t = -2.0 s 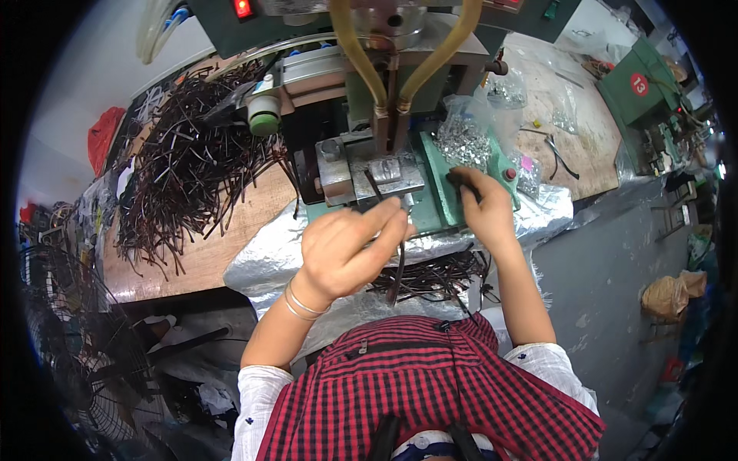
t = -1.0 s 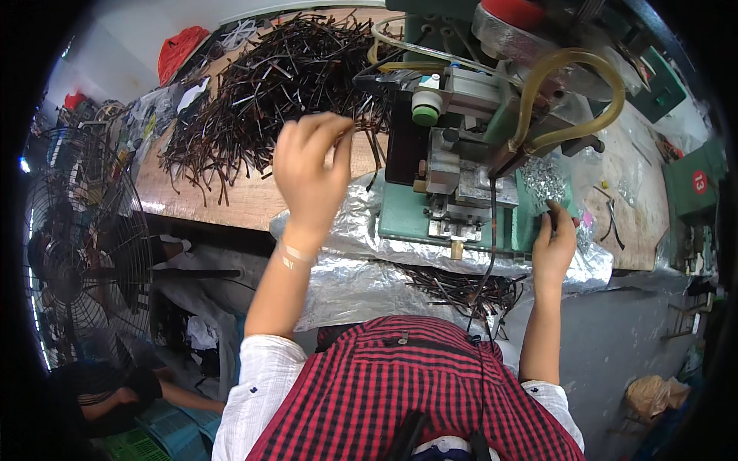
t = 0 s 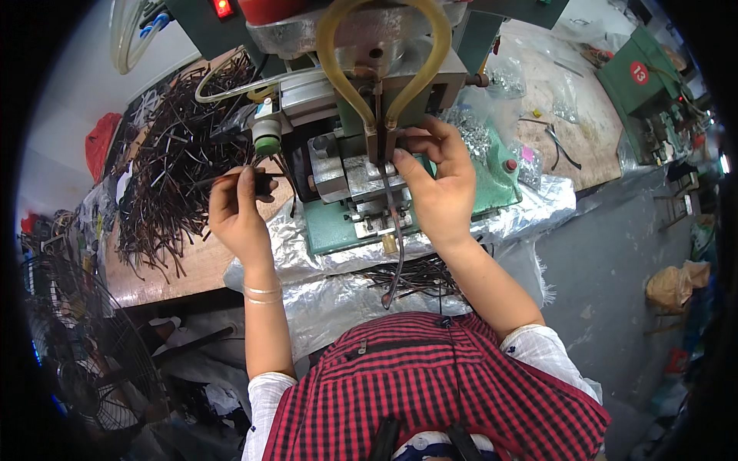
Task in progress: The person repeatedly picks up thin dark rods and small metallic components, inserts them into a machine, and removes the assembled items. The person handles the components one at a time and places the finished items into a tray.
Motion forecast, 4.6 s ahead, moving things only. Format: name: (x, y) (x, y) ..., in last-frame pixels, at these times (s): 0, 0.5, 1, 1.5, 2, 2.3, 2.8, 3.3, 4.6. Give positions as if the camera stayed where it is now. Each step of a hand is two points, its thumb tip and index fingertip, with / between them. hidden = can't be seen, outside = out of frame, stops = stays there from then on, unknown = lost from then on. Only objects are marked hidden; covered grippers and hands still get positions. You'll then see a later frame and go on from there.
dark eyeglass temple arm: (235, 176) (397, 221) (395, 228) (400, 233) (400, 233) (400, 233) hidden hidden hidden
dark eyeglass temple arm: hidden hidden hidden hidden (249, 165) (253, 177) (357, 254) (397, 225) (398, 232)
left hand: (246, 172)/(249, 172) (403, 233)/(398, 232) (404, 232)/(406, 225) (232, 173)/(229, 165) (250, 180)/(246, 180) (250, 180)/(256, 174) (371, 246)/(365, 232) (409, 239)/(409, 229) (263, 172)/(261, 179)
right hand: (393, 157)/(409, 125) (471, 164)/(463, 145) (473, 182)/(474, 173) (486, 172)/(481, 160) (498, 195)/(498, 186) (404, 154)/(411, 127) (393, 193)/(406, 126) (473, 177)/(475, 169) (416, 155)/(421, 140)

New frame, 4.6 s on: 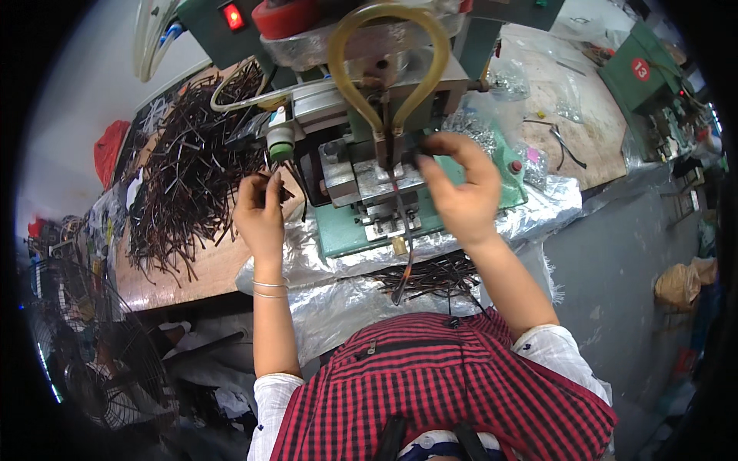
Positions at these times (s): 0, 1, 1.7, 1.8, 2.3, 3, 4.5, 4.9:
dark eyeglass temple arm: (268, 179) (409, 228) (409, 233) (409, 233) (409, 233) hidden hidden hidden
dark eyeglass temple arm: hidden hidden (263, 183) (265, 182) (253, 185) (408, 231) stops
left hand: (275, 177)/(274, 184) (415, 222)/(405, 223) (253, 194)/(247, 194) (258, 195)/(252, 196) (256, 190)/(253, 188) (414, 238)/(404, 233) (258, 213)/(253, 208) (261, 195)/(261, 191)
right hand: (424, 159)/(428, 145) (489, 163)/(489, 149) (488, 168)/(487, 159) (488, 169)/(486, 161) (445, 173)/(444, 155) (439, 170)/(442, 118) (492, 184)/(489, 174) (401, 160)/(419, 121)

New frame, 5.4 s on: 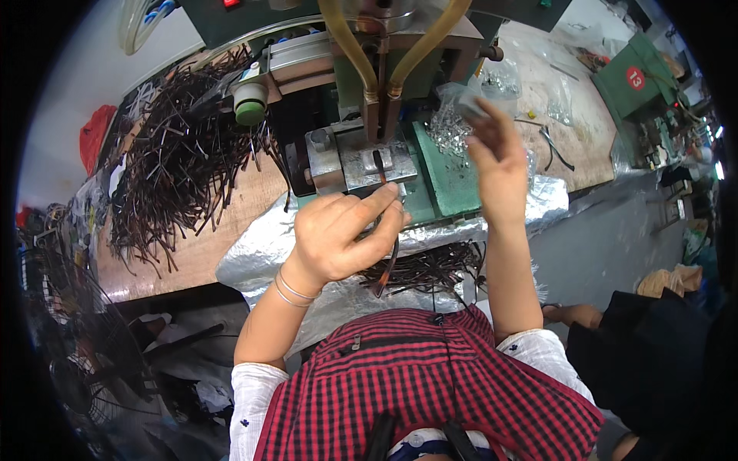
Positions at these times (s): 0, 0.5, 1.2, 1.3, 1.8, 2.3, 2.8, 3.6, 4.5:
dark eyeglass temple arm: hidden hidden (260, 139) (258, 139) (239, 163) (378, 224) (391, 226) (411, 223) hidden
dark eyeglass temple arm: hidden hidden hidden hidden hidden hidden hidden (254, 159) (283, 239)
left hand: (397, 217)/(398, 210) (387, 223)/(396, 214) (257, 145)/(244, 147) (258, 149)/(247, 150) (235, 167)/(236, 162) (395, 219)/(390, 209) (401, 214)/(396, 206) (255, 165)/(248, 166) (315, 214)/(308, 201)
right hand: (466, 144)/(479, 104) (469, 167)/(472, 161) (466, 163)/(469, 158) (476, 166)/(477, 159) (411, 151)/(415, 134) (414, 178)/(424, 110) (475, 177)/(479, 166) (479, 177)/(480, 169) (392, 180)/(411, 123)

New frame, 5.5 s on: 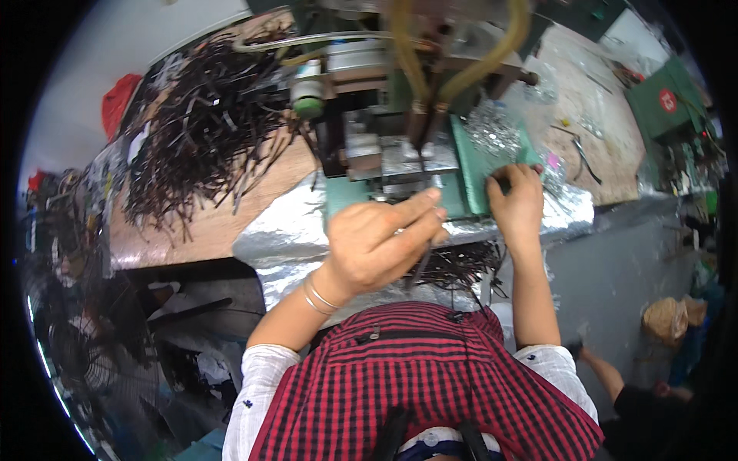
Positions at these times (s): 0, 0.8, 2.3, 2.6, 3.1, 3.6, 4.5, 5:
dark eyeglass temple arm: hidden (252, 153) (433, 219) (433, 218) (433, 218) (433, 218) hidden hidden
dark eyeglass temple arm: hidden hidden hidden hidden (273, 155) (281, 145) (432, 210) (433, 217)
left hand: (433, 232)/(439, 215) (249, 149)/(245, 146) (431, 209)/(435, 201) (340, 210)/(343, 203) (271, 163)/(266, 162) (286, 144)/(285, 145) (435, 216)/(433, 212) (288, 214)/(287, 205)
right hand: (494, 182)/(500, 177) (518, 190)/(519, 180) (502, 179)/(508, 170) (509, 175)/(512, 171) (518, 184)/(520, 175) (433, 142)/(451, 118) (521, 162)/(526, 147) (504, 175)/(506, 170)

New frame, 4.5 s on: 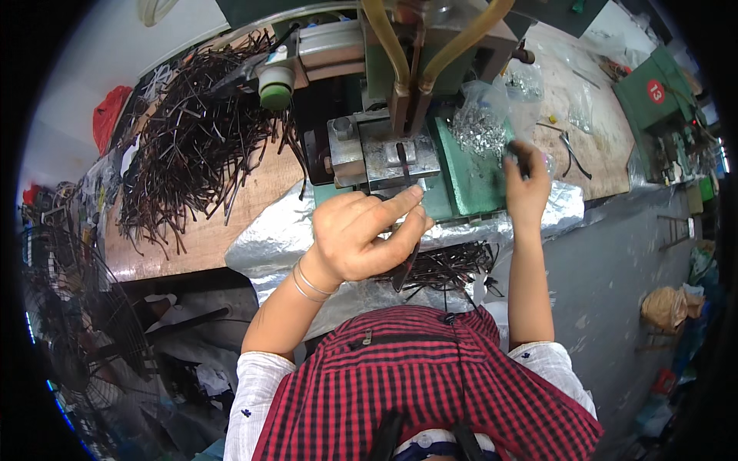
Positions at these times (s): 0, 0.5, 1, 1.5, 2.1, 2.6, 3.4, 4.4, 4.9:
dark eyeglass temple arm: hidden hidden (220, 180) (235, 183) (386, 235) (418, 217) (436, 217) hidden hidden
dark eyeglass temple arm: hidden hidden hidden hidden hidden hidden hidden (296, 234) (416, 217)
left hand: (421, 219)/(417, 216) (276, 224)/(274, 216) (226, 194)/(227, 193) (227, 200)/(226, 193) (401, 225)/(395, 211) (429, 207)/(420, 203) (222, 183)/(218, 181) (327, 206)/(317, 191) (427, 229)/(429, 217)
right hand: (508, 161)/(512, 146) (491, 175)/(493, 170) (505, 183)/(504, 174) (419, 145)/(433, 116) (471, 158)/(469, 130) (497, 179)/(497, 170) (493, 173)/(494, 166) (411, 165)/(433, 110) (500, 164)/(504, 148)

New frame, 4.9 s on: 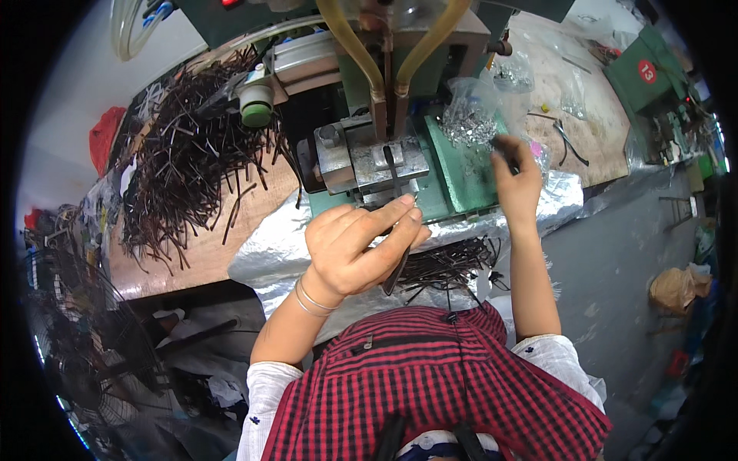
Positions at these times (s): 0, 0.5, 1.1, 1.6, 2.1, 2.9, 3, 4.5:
dark eyeglass temple arm: (235, 211) (235, 211) (236, 199) (247, 179) (404, 218) stops
left hand: (421, 229)/(420, 217) (306, 239)/(301, 228) (246, 201)/(241, 201) (262, 179)/(260, 178) (413, 216)/(404, 213) (416, 217)/(405, 213) (416, 218)/(404, 214) (255, 159)/(255, 157)
right hand: (492, 158)/(495, 141) (485, 173)/(490, 169) (501, 178)/(502, 170) (401, 147)/(418, 114) (471, 145)/(473, 105) (518, 144)/(522, 134) (514, 148)/(518, 137) (437, 154)/(440, 140)

